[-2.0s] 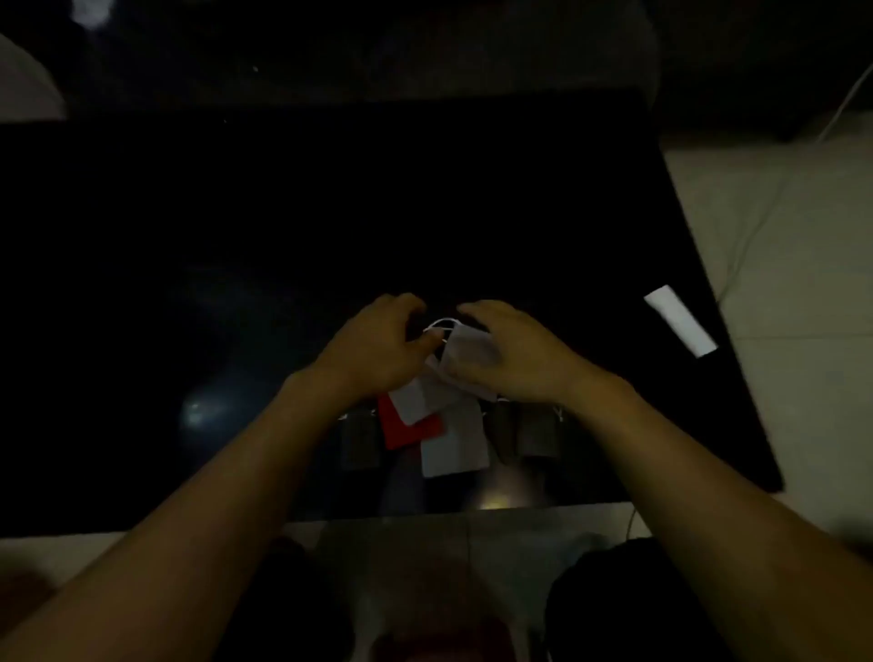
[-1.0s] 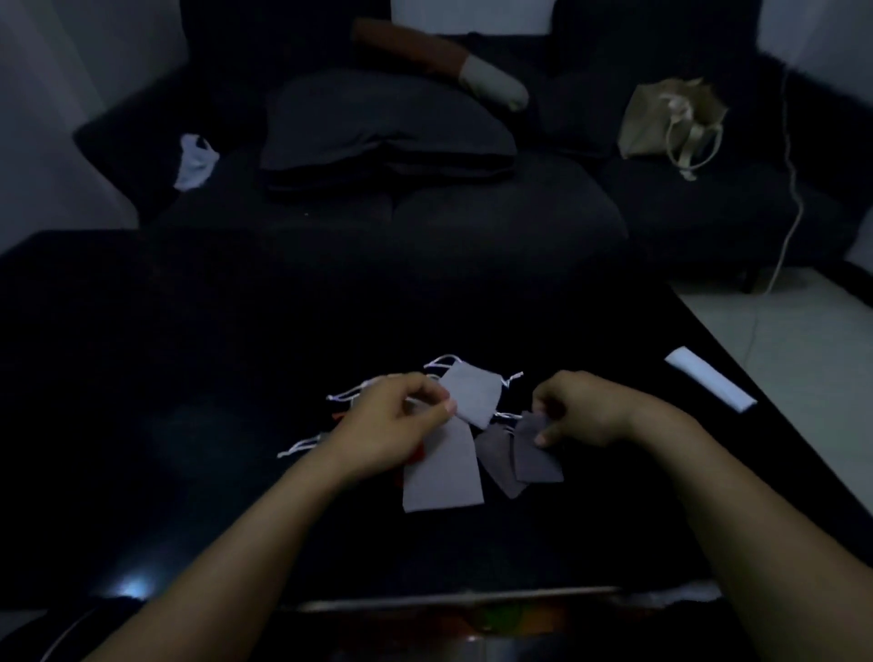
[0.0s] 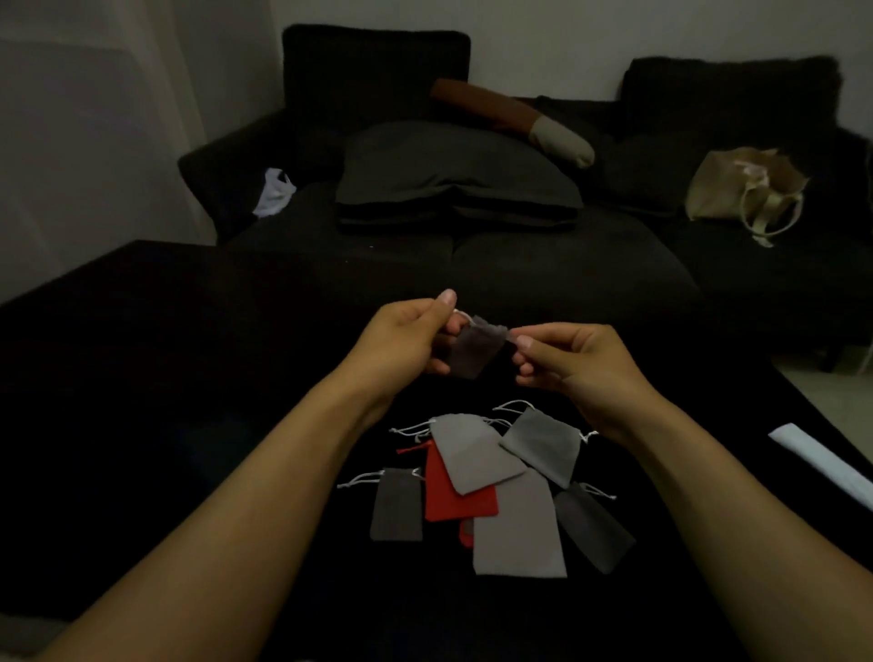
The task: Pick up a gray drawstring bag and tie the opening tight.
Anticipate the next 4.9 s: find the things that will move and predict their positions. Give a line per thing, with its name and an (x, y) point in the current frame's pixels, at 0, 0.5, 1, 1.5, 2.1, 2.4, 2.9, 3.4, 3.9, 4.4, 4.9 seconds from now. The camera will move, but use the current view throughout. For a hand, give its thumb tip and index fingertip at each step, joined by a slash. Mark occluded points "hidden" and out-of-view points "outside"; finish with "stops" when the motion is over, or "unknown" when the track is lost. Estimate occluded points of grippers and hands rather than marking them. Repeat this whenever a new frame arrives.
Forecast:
small dark gray drawstring bag: (476, 349) (612, 342) (594, 383) (558, 358) (534, 415) (534, 433) (545, 447) (557, 425) (569, 439) (514, 424) (531, 403)
left hand: (453, 292)/(463, 332) (537, 299)/(579, 302) (542, 294)/(553, 323) (534, 326)/(527, 296) (523, 345)/(546, 349) (526, 368)/(544, 388) (543, 372)/(551, 406) (526, 356)/(542, 359) (540, 383)/(545, 376) (518, 365)/(520, 342) (510, 351)/(516, 333)
right hand: (522, 344)/(508, 340) (648, 285)/(654, 307) (616, 304)/(635, 340) (573, 313)/(559, 301) (550, 337)/(536, 334) (540, 349)/(530, 343) (547, 362)/(539, 353) (541, 375)/(543, 359) (534, 390)/(527, 375) (531, 368)/(516, 355) (546, 346)/(535, 349)

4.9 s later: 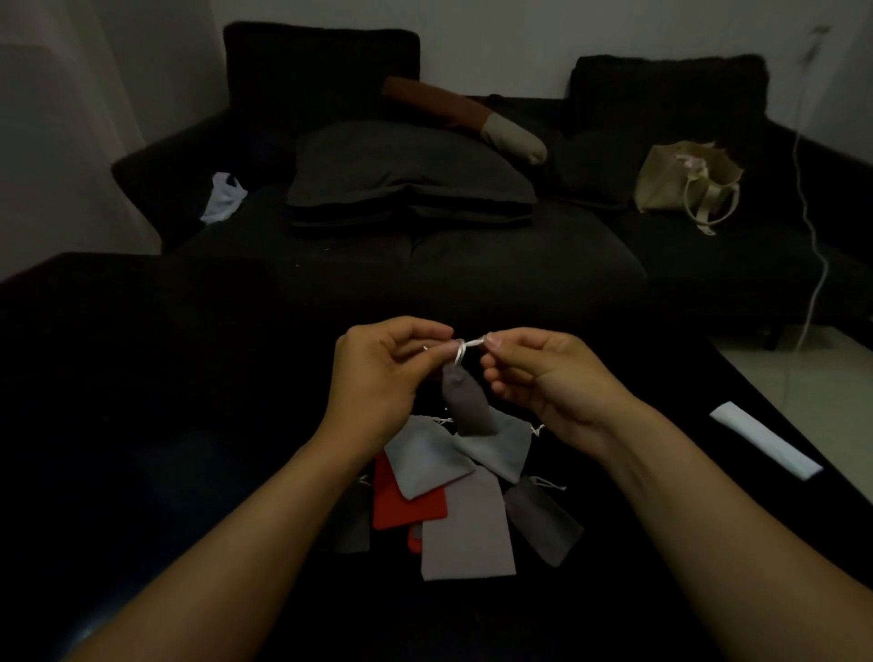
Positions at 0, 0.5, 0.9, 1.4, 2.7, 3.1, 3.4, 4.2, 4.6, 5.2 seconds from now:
small dark gray drawstring bag: (467, 401) (472, 403) (469, 397) (445, 366) (460, 390) (460, 410) (435, 408) (425, 419) (424, 427) (437, 416)
left hand: (448, 349)/(453, 330) (441, 335)/(458, 379) (447, 342)/(447, 376) (422, 322)/(422, 353) (453, 364)/(450, 401) (452, 362)/(451, 403) (455, 361)/(462, 397) (457, 369)/(465, 384) (456, 379)/(462, 390) (459, 361)/(473, 371)
right hand: (484, 342)/(473, 346) (480, 339)/(474, 349) (511, 333)/(529, 343) (462, 333)/(443, 362) (467, 369)/(477, 383) (459, 390)/(456, 376) (465, 385)/(458, 389) (461, 390)/(456, 374) (462, 391)/(464, 381) (471, 368)/(465, 358)

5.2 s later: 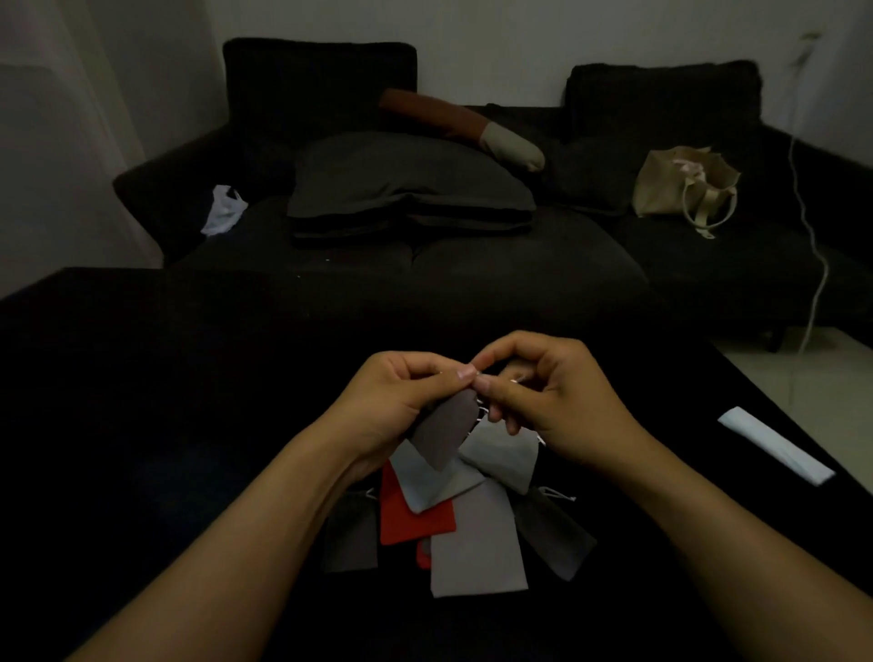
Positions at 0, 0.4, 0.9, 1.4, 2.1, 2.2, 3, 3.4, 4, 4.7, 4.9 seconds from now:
small dark gray drawstring bag: (445, 429) (448, 420) (441, 421) (449, 430) (443, 420) (443, 422) (461, 441) (457, 432) (451, 431) (455, 430) (458, 427)
left hand: (466, 372)/(480, 382) (469, 366)/(481, 367) (466, 372)/(479, 370) (475, 378)/(481, 377) (458, 371)/(457, 347) (461, 380)/(463, 355) (485, 392)/(490, 353) (477, 382)/(486, 362) (469, 377)/(478, 362) stops
right hand: (478, 379)/(472, 369) (487, 361)/(483, 367) (485, 364)/(479, 366) (484, 361)/(477, 366) (487, 381)/(483, 387) (479, 388)/(476, 389) (492, 377)/(484, 373) (487, 374)/(483, 375) (474, 385)/(465, 375) (480, 371)/(459, 391) (480, 367)/(456, 388)

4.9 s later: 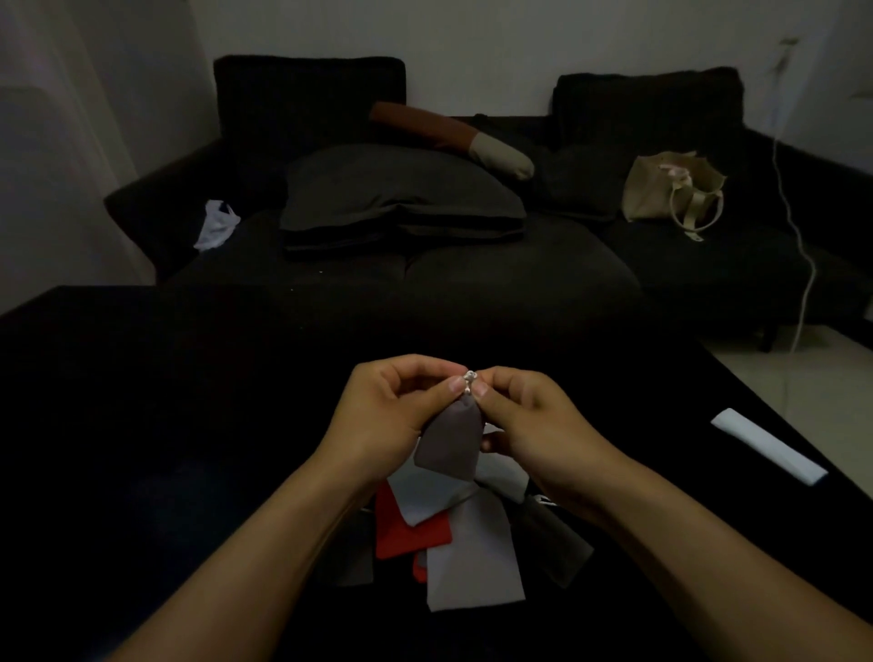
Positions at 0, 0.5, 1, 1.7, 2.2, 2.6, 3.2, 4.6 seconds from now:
small dark gray drawstring bag: (450, 438) (455, 441) (465, 434) (451, 434) (451, 431) (459, 433) (470, 416) (467, 432)
left hand: (458, 383)/(467, 372) (473, 401)/(480, 379) (472, 403)/(477, 376) (462, 395)/(467, 376) (462, 392)/(467, 375) (470, 400)/(473, 382) stops
right hand: (470, 377)/(447, 399) (474, 387)/(459, 407) (476, 394)/(451, 398) (472, 395)/(470, 391) (477, 393)/(465, 391) (474, 395)/(467, 409) (488, 383)/(468, 402) (477, 386)/(452, 401)

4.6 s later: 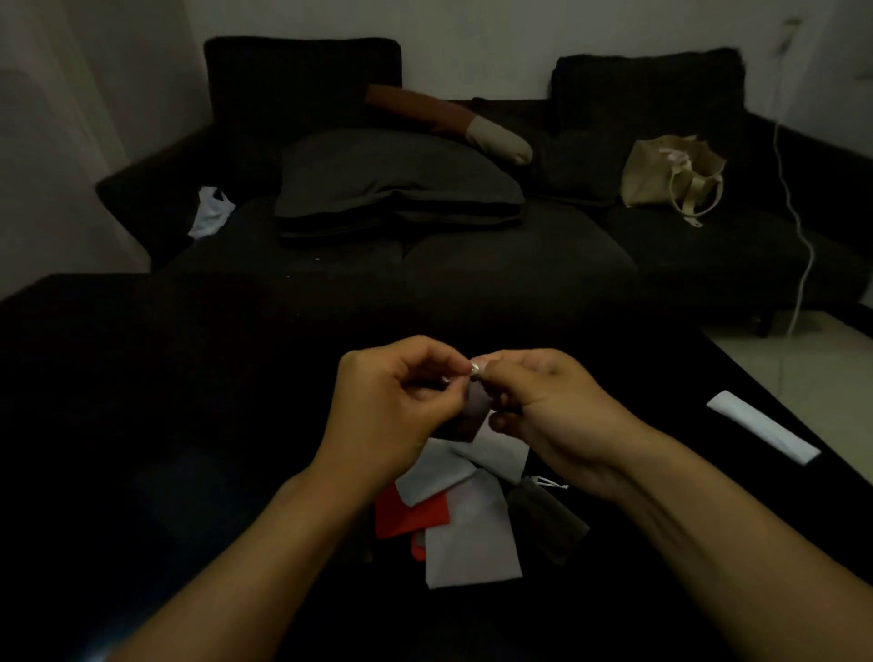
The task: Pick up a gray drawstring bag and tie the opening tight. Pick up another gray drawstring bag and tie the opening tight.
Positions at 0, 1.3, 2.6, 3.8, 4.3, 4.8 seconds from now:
small dark gray drawstring bag: (464, 412) (461, 394) (449, 379) (660, 485) (655, 479) (655, 479)
small dark gray drawstring bag: (548, 520) (548, 520) (548, 520) (548, 520) (516, 512) (480, 427)
left hand: (462, 382)/(472, 365) (442, 347)/(458, 357) (420, 345)/(444, 344) (536, 526)/(520, 434) (481, 500)/(472, 445) (474, 387)/(478, 380)
right hand: (474, 367)/(449, 382) (479, 358)/(459, 375) (470, 357)/(464, 366) (633, 457)/(613, 442) (492, 504)/(503, 471) (496, 404)/(500, 392)

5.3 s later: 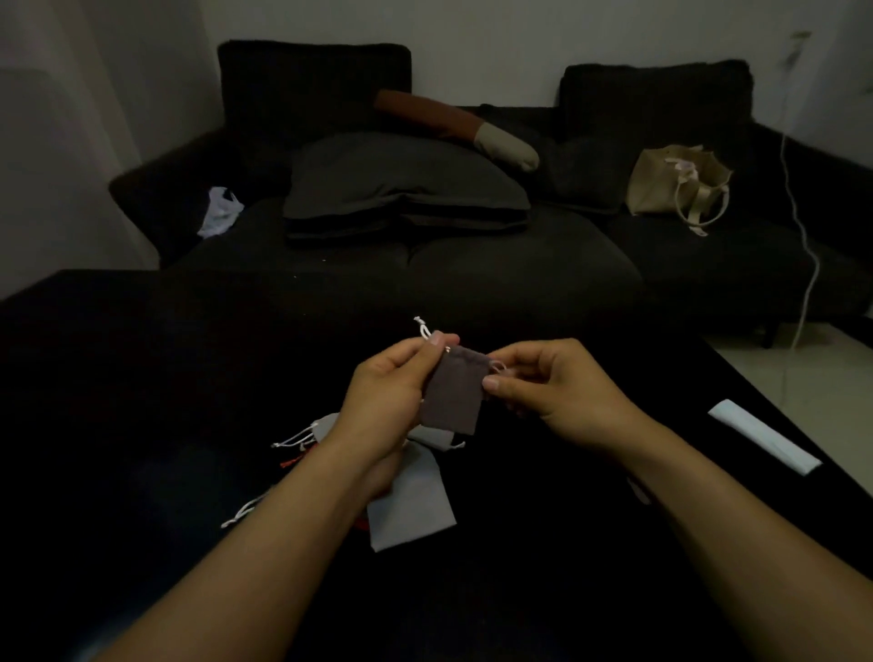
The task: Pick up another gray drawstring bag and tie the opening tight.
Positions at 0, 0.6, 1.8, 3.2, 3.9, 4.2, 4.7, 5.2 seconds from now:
small dark gray drawstring bag: (454, 390) (474, 371) (459, 393) (485, 479) (464, 423) (474, 424) (480, 442) (452, 429)
left hand: (440, 338)/(461, 342) (405, 318)/(426, 328) (450, 340)/(481, 349) (485, 372)/(510, 411) (449, 351)/(463, 360) (460, 355)/(470, 356) (469, 375)/(475, 359) (469, 365)/(472, 340)
right hand: (486, 385)/(473, 372) (522, 316)/(513, 335) (494, 340)/(481, 325) (471, 362)/(462, 369) (473, 373)/(472, 370) (467, 378)/(465, 373) (463, 398)/(470, 366) (468, 371)/(451, 357)

